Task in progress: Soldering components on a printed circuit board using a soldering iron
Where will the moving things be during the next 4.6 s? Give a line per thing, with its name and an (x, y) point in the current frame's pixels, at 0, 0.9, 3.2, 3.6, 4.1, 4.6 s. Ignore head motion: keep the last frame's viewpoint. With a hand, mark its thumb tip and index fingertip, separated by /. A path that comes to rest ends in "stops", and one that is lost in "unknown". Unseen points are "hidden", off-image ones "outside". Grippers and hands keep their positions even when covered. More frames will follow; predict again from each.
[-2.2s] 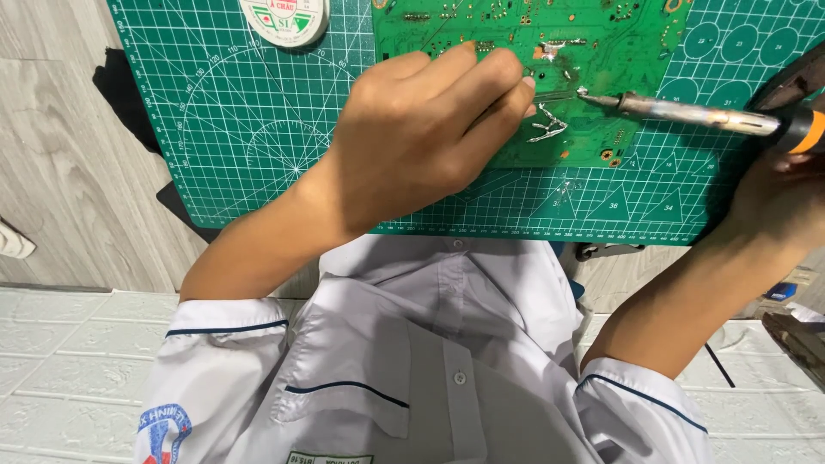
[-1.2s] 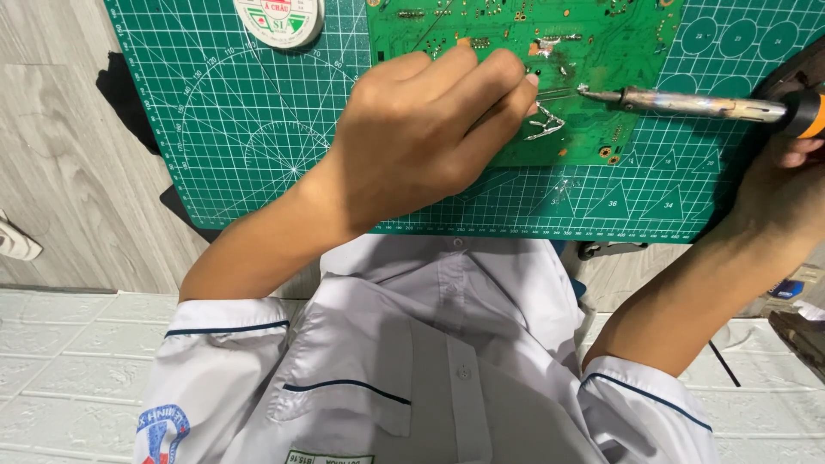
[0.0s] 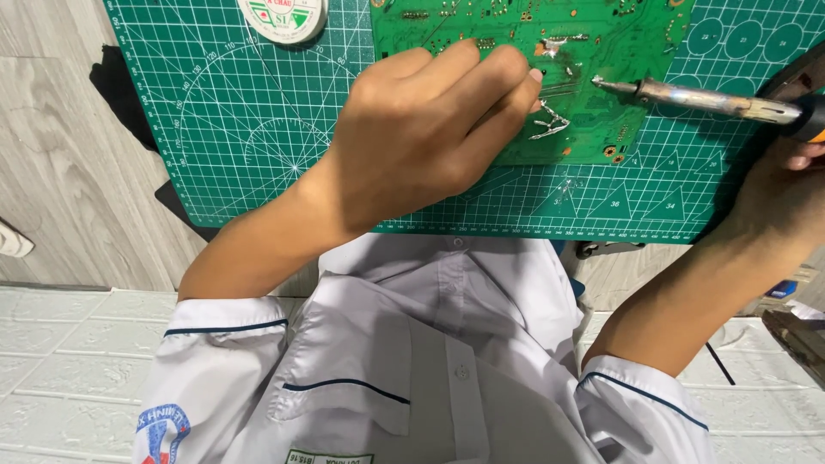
metal tweezers: (545, 90) (544, 89) (555, 77) stops
left hand: (526, 73)/(506, 92) (526, 68)/(506, 88) (533, 57)/(506, 85) (534, 58)/(513, 79) (535, 59)/(520, 72) (537, 51)/(512, 76)

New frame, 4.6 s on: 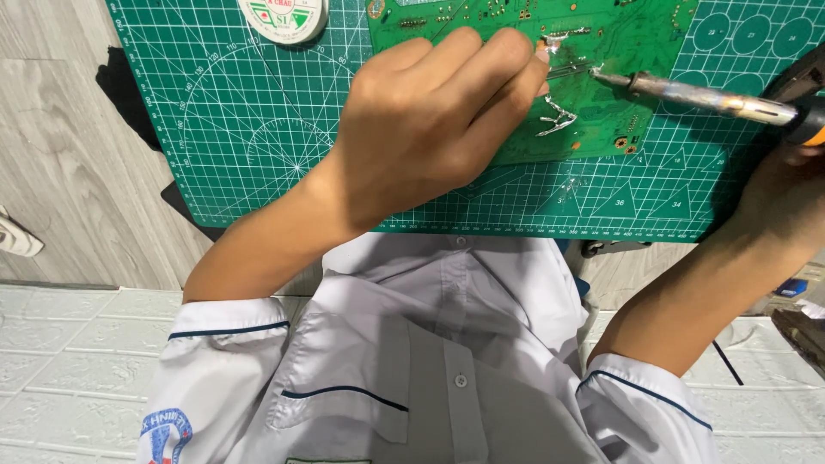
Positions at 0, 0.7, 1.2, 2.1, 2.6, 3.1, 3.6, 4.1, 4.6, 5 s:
soldering iron with black and orange handle: (735, 104) (744, 91) (753, 88) (724, 106) (730, 114) (747, 107) (716, 107) stops
metal tweezers: (553, 72) (552, 73) (545, 73) (532, 80) (519, 81) stops
left hand: (532, 51)/(508, 76) (531, 50)/(511, 73) (520, 54)/(515, 67) (515, 50)/(485, 76) (502, 60)/(477, 81) (502, 65)/(484, 71) (499, 61)/(472, 77) (502, 63)/(482, 72) (508, 63)/(486, 67) (505, 65)/(479, 76)
right hand: outside outside outside outside/(819, 137) outside/(813, 136) outside/(808, 134) outside/(799, 135) outside/(790, 142) outside/(801, 121) outside/(800, 119)

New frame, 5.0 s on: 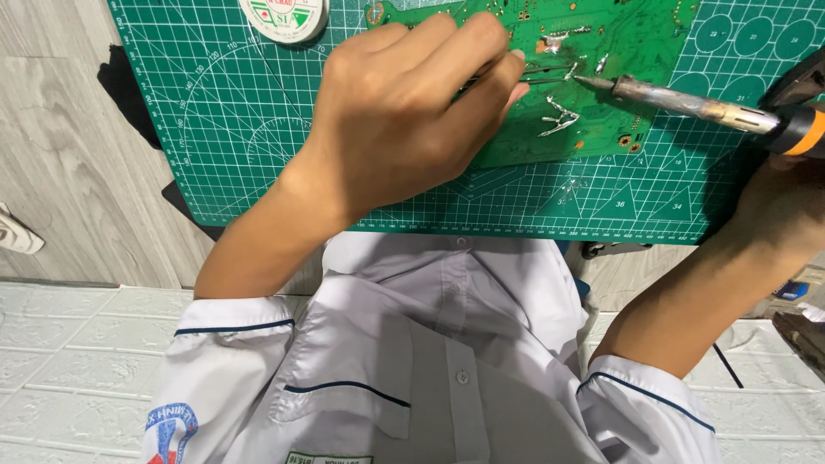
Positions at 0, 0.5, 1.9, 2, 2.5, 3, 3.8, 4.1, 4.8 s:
left hand: (516, 61)/(489, 72) (515, 61)/(491, 68) (502, 51)/(467, 88) (502, 51)/(467, 88) (502, 56)/(479, 75) (503, 57)/(481, 76) (503, 51)/(472, 87) (500, 46)/(473, 85) (513, 51)/(477, 79)

